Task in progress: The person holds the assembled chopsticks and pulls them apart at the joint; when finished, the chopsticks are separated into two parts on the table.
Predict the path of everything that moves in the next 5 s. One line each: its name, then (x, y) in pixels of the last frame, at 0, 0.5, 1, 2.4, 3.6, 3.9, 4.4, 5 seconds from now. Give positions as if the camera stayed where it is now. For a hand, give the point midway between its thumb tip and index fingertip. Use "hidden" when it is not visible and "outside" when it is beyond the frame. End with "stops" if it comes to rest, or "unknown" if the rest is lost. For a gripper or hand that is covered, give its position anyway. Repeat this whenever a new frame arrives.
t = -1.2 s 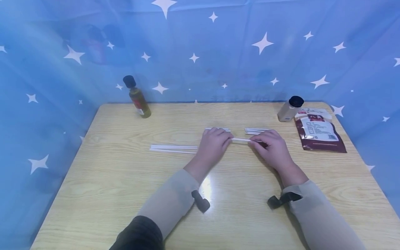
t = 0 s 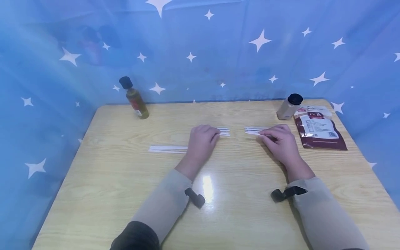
left hand: (225, 134) (224, 136) (224, 136) (219, 140) (181, 148) (173, 147) (170, 148) (170, 149)
right hand: (265, 135) (264, 136) (264, 136) (246, 138) (218, 145) (207, 147) (192, 149) (191, 150)

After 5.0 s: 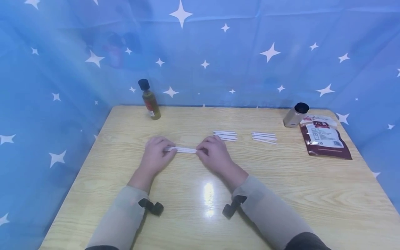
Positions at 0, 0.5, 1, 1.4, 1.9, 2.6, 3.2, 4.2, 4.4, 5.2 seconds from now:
white chopstick half: (172, 148) (173, 148) (174, 148) (175, 147) (176, 149) (179, 149) (182, 149) (198, 147) (206, 146) (231, 146)
white chopstick half: (192, 150) (194, 150) (196, 149) (197, 147) (197, 149) (201, 149) (204, 149) (220, 147) (227, 146) (252, 146)
left hand: (180, 149) (181, 149) (181, 148) (180, 147) (181, 149) (184, 151) (188, 151) (203, 149) (209, 148) (233, 146)
right hand: (201, 151) (201, 151) (203, 150) (205, 149) (206, 150) (210, 151) (213, 150) (229, 147) (236, 147) (261, 146)

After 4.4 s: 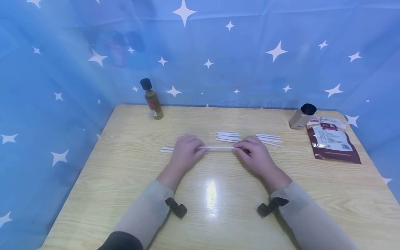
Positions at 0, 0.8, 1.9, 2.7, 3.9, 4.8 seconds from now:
white chopstick half: (208, 147) (234, 148) (236, 142) (234, 143) stops
white chopstick half: (230, 147) (256, 148) (269, 143) (269, 144) hidden hidden
left hand: (212, 149) (236, 148) (238, 143) (236, 142) (236, 143) (227, 146)
right hand: (239, 148) (266, 148) (279, 145) (279, 146) (269, 143) (260, 146)

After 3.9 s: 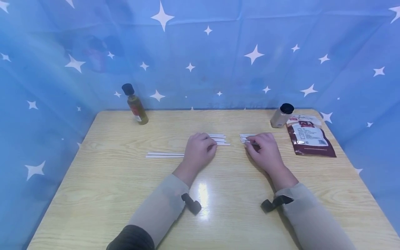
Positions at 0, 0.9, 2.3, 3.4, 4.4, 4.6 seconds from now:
left hand: (220, 144) (212, 147) (184, 155) (174, 154) (167, 153) (169, 153)
right hand: (252, 142) (244, 145) (209, 155) (192, 156) stops

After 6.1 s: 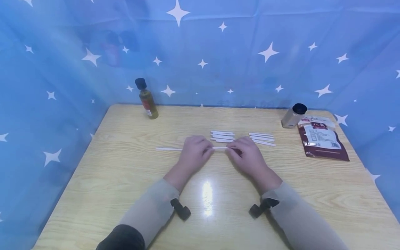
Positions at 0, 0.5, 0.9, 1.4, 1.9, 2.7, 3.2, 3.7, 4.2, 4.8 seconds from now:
white chopstick half: (212, 148) (226, 147) (233, 146) (232, 147) (233, 148) (233, 148) (233, 147) (227, 142) (230, 144) (229, 145)
white chopstick half: (229, 148) (243, 148) (251, 149) (251, 149) (251, 149) (252, 149) (252, 148) (261, 142) (261, 142) (264, 144)
left hand: (219, 149) (233, 147) (240, 146) (239, 148) (239, 148) (238, 148) (238, 148) (232, 144) stops
right hand: (231, 149) (246, 148) (255, 149) (255, 150) (254, 150) (256, 149) (256, 148) (267, 143) (267, 143) (269, 145)

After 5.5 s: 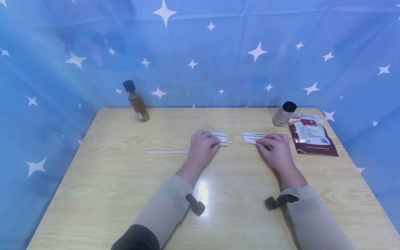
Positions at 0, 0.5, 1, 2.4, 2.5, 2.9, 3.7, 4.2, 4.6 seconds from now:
white chopstick half: (220, 144) (220, 145) (213, 150) stops
white assembled chopstick: (172, 152) (172, 152) (172, 152) (172, 152) (172, 152) (172, 152) (176, 152) (181, 155) (183, 157)
left hand: (226, 144) (226, 143) (225, 143) (194, 151) (190, 152) (172, 153) (174, 154) (179, 156) (183, 158)
right hand: (262, 143) (263, 143) (260, 143) (223, 146) (220, 146) (205, 149) (192, 153) (191, 156) (193, 157)

